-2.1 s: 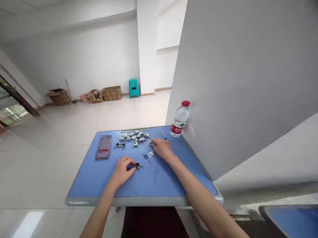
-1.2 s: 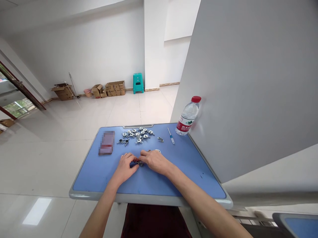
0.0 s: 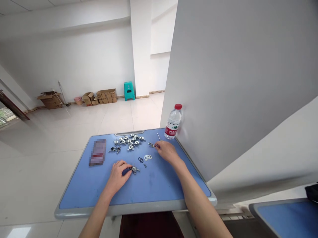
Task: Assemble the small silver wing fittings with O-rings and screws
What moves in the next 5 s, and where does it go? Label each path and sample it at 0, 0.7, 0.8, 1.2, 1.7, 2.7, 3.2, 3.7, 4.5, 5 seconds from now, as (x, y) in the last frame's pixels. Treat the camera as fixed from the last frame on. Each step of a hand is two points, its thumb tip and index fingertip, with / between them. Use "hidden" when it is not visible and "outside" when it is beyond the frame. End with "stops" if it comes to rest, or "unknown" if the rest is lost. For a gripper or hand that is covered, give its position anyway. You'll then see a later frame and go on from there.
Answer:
black rubber O-ring: (142, 161) (142, 161) (142, 161) (142, 161) (142, 161) (142, 161) (141, 161) (142, 160) (135, 168) hidden
right hand: (157, 147)/(154, 148) (149, 156)/(147, 156) (150, 157)/(147, 155) (151, 157)/(149, 156) (152, 156)/(151, 156) (151, 155)/(149, 157) (144, 162)/(142, 161) (144, 160)/(143, 161) (138, 166)/(136, 168) (143, 159)/(140, 161)

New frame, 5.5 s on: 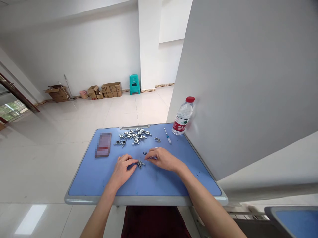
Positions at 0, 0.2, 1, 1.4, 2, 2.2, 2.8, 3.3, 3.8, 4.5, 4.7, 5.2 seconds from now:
flat silver ring plate: hidden hidden hidden (152, 153) (152, 151) (152, 151) (152, 152) (147, 147) (136, 157) stops
left hand: (135, 164)/(139, 162) (134, 164)/(140, 162) (134, 163)/(138, 163) (132, 162)/(136, 161) (132, 162)/(137, 161) (132, 162)/(136, 161) (132, 162)/(136, 161) (132, 159)/(135, 157) (135, 157)/(135, 164) (134, 157)/(134, 163) (134, 157)/(135, 164) (134, 158)/(133, 166)
right hand: (150, 158)/(144, 161) (148, 163)/(140, 166) (151, 155)/(144, 156) (161, 150)/(158, 152) (153, 153)/(150, 151) (153, 153)/(151, 152) (155, 152)/(154, 152) (149, 148)/(148, 151) (136, 158)/(138, 161) (137, 159)/(137, 162) (138, 160)/(137, 163) (138, 160)/(135, 156)

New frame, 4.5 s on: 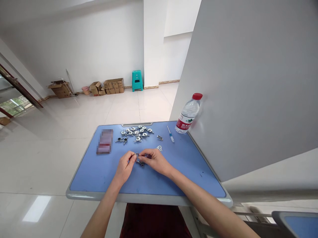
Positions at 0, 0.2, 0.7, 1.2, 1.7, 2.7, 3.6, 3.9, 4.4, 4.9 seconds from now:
small purple-handled screwdriver: hidden hidden hidden hidden (150, 153) (153, 156) (150, 164) (150, 165) stops
flat silver ring plate: (137, 155) (137, 156) (136, 156) (137, 156) (141, 153) (142, 160) stops
left hand: (136, 155)/(136, 161) (135, 155)/(136, 162) (135, 156)/(134, 164) (136, 157)/(136, 164) (139, 164)/(140, 153) (141, 162)/(142, 160) stops
right hand: (139, 157)/(138, 160) (139, 158)/(139, 161) (140, 158)/(136, 154) (142, 157)/(137, 159) (146, 154)/(143, 155) (149, 156)/(146, 158) (151, 162)/(149, 164) (153, 163)/(151, 166) (156, 164)/(153, 168) (154, 163)/(153, 168)

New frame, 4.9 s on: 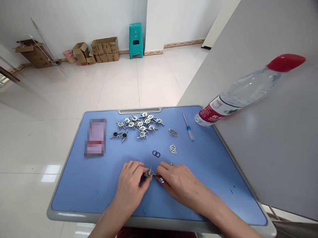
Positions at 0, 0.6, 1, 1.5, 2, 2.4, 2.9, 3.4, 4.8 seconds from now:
small purple-handled screwdriver: (161, 180) (161, 180) (161, 181) (175, 171) (179, 165) (171, 168) (167, 173) (161, 180) (174, 170)
right hand: (165, 174)/(164, 182) (166, 176)/(163, 182) (166, 177)/(163, 183) (176, 168)/(172, 173) (180, 163)/(176, 169) (173, 166)/(169, 170) (170, 169)/(165, 173) (164, 177)/(154, 180) (165, 168)/(167, 179)

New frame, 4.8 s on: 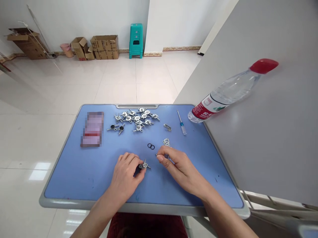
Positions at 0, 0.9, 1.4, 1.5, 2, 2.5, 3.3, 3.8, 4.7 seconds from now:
small purple-handled screwdriver: (166, 157) (153, 169) (155, 169) (160, 165) (165, 155) (159, 158) (157, 158) (153, 159) (153, 161)
right hand: (158, 154)/(160, 165) (154, 161)/(147, 167) (149, 162)/(145, 166) (149, 163)/(147, 163) (162, 152)/(158, 162) (157, 157)/(153, 162) (155, 158)/(151, 164) (155, 161)/(143, 149) (153, 163)/(143, 156)

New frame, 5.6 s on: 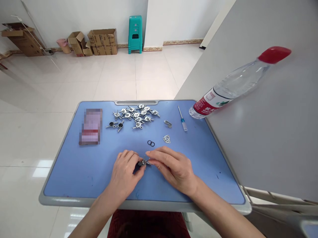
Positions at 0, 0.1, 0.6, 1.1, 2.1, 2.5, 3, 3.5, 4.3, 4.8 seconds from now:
small purple-handled screwdriver: (152, 161) (151, 159) (149, 160) (147, 161) (152, 158) (151, 159) (148, 158) (152, 159) (153, 162) (158, 158)
right hand: (153, 159)/(146, 155) (155, 160)/(143, 153) (154, 161)/(147, 156) (151, 161)/(144, 157) (155, 161)/(144, 153) (150, 161)/(146, 157) (149, 160)/(142, 156) (147, 158)/(150, 161) (145, 161)/(151, 164) (148, 156)/(153, 160)

